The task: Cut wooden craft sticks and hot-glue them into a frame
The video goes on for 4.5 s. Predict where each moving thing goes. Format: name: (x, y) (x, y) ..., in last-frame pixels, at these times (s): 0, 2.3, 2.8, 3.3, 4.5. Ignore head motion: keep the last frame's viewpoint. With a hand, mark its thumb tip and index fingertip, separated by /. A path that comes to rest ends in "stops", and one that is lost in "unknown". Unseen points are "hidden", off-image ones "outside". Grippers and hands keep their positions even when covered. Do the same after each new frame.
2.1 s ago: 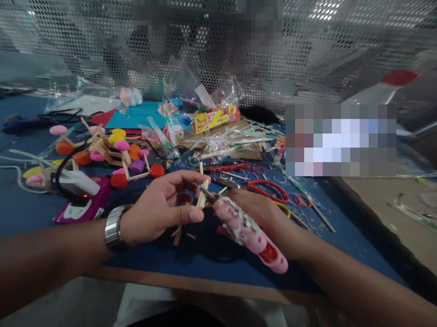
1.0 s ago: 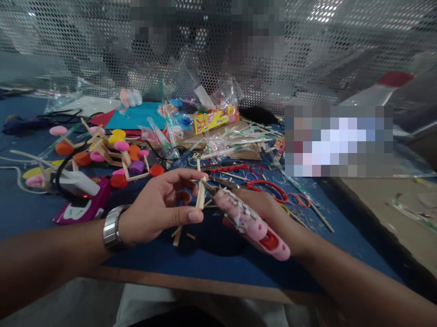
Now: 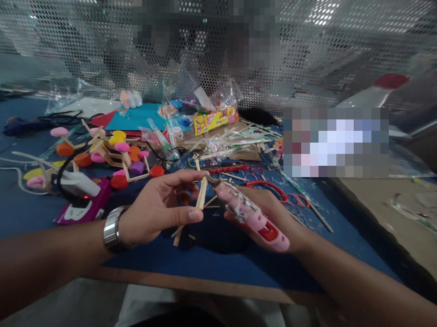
pink hot glue gun: (249, 215) (278, 201) (273, 205) (269, 209) (269, 206)
panel of glued short sticks: (202, 194) (210, 203) (211, 204) stops
left hand: (204, 218)/(207, 176) (215, 229)/(213, 184) stops
right hand: (227, 217)/(222, 215) (222, 221)/(240, 221) unknown

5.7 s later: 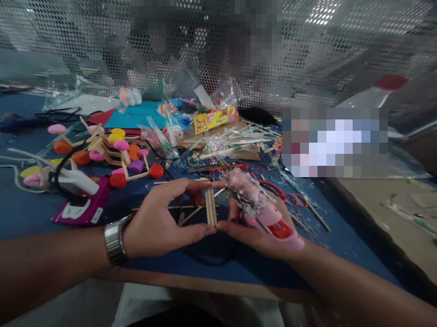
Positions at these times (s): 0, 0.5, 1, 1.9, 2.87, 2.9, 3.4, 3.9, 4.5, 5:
pink hot glue gun: (261, 205) (260, 206) (257, 211) (251, 221) (249, 229) (249, 229) (243, 224) (247, 228) (247, 224) (247, 217)
panel of glued short sticks: (211, 207) (211, 205) (212, 213) (217, 229) (217, 234) (217, 234) (216, 231) (217, 232) (217, 228) (217, 226)
left hand: (215, 229)/(213, 189) (218, 232)/(211, 185) (217, 235)/(210, 196) (221, 251)/(215, 224) (224, 259)/(211, 231) (224, 259)/(210, 231) (225, 253)/(207, 231) (225, 249)/(223, 231) (224, 247)/(220, 231) (225, 244)/(213, 231)
right hand: (214, 225)/(216, 190) (215, 223)/(221, 213) unknown

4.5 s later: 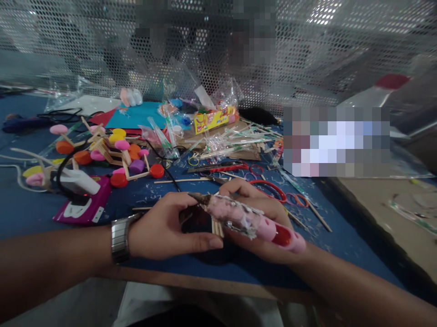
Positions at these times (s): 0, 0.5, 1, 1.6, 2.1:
pink hot glue gun: (247, 223) (247, 216) (243, 219) (242, 225) (260, 183)
left hand: (224, 245)/(220, 230) (225, 243)/(213, 230) (225, 247)/(217, 235) (226, 243)/(220, 232) (224, 252)/(217, 211)
right hand: (220, 233)/(223, 231) (217, 231)/(220, 228) (221, 237)/(223, 234) (216, 236)/(224, 240) (223, 197)/(221, 184)

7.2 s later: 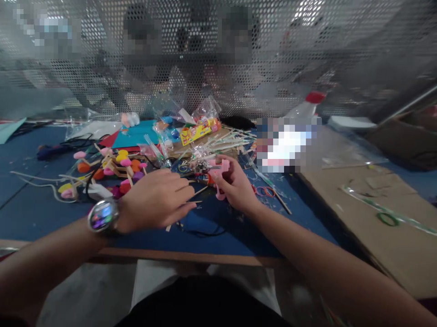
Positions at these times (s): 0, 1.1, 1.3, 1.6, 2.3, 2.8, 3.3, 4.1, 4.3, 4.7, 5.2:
long wooden stick: (198, 192) (184, 198) (170, 203) (148, 213) (169, 231) (213, 247) (214, 244) (215, 243) (215, 243) (216, 243) (209, 228)
red-handled cutter: hidden hidden hidden (205, 176) (205, 176) hidden hidden (192, 181) (193, 186) (224, 162) (233, 211)
left hand: (191, 205)/(190, 192) (153, 203)/(150, 211) (140, 204)/(138, 213) (108, 224)/(115, 221) (128, 225)/(132, 231) (179, 231)/(182, 238) (180, 232)/(181, 238) (182, 233)/(182, 238) (182, 233)/(182, 238) (181, 233)/(182, 238) (180, 226)/(183, 230)
right hand: (210, 173)/(216, 158) (216, 176)/(221, 155) (217, 176)/(222, 156) (217, 172)/(217, 156) (202, 197)/(202, 193) (208, 186)/(206, 188) (190, 177)/(188, 183) (187, 181)/(188, 187) (191, 188)/(189, 192) (236, 138)/(238, 138) (218, 217)/(214, 204)

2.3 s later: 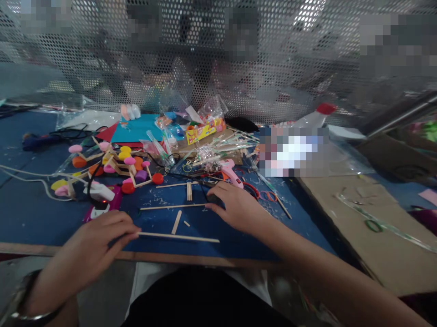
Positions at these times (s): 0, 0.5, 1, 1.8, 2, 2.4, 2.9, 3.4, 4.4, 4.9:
long wooden stick: (178, 237) (222, 254) (223, 250) (224, 249) (224, 249) (225, 250) (217, 233) (206, 230) (205, 236) (208, 232)
short flat wooden stick: (176, 223) (176, 223) (176, 223) (176, 223) (176, 223) (176, 223) (176, 223) (176, 223) (195, 228) (198, 228)
red-handled cutter: (212, 179) hidden hidden (203, 186) (206, 192) (245, 170) (249, 219) (264, 244) (268, 247) (272, 250)
left hand: (135, 232)/(137, 236) (187, 236)/(189, 243) (188, 237)/(189, 244) (190, 238)/(189, 243) (190, 238)/(189, 243) (189, 238)/(189, 243) (187, 231)/(190, 234) (178, 224)/(178, 220) (189, 228)/(194, 231) (186, 234)/(189, 228)
right hand: (208, 201)/(208, 196) (215, 190)/(212, 191) (196, 179)/(193, 184) (198, 185)/(197, 190) (204, 193)/(200, 197) (261, 146)/(263, 147) (230, 224)/(225, 210) (217, 234)/(213, 235) (218, 235)/(213, 236) (217, 232)/(216, 234)

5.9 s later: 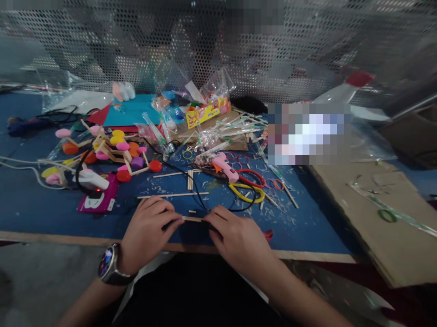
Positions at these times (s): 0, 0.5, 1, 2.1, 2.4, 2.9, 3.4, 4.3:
long wooden stick: (203, 221) (203, 222) (203, 223) (202, 223) (202, 222) (203, 223) (209, 223) (222, 224)
short flat wooden stick: (193, 219) (192, 220) (191, 220) (191, 220) (191, 220) (191, 221) (195, 221) (201, 221)
red-handled cutter: (266, 234) (266, 237) (264, 236) (263, 236) (263, 236) (263, 236) (263, 237) (248, 207)
left hand: (182, 217)/(183, 220) (181, 220)/(181, 225) (181, 222)/(182, 226) (181, 219)/(183, 224) (181, 221)/(183, 224) (181, 222)/(184, 219) (192, 218)/(195, 223) (195, 219)/(197, 221)
right hand: (214, 226)/(204, 226) (209, 226)/(202, 223) (208, 225)/(203, 224) (208, 224)/(205, 226) (207, 224)/(205, 226) (208, 224)/(205, 225) (209, 224)/(205, 224) (239, 220)/(251, 200)

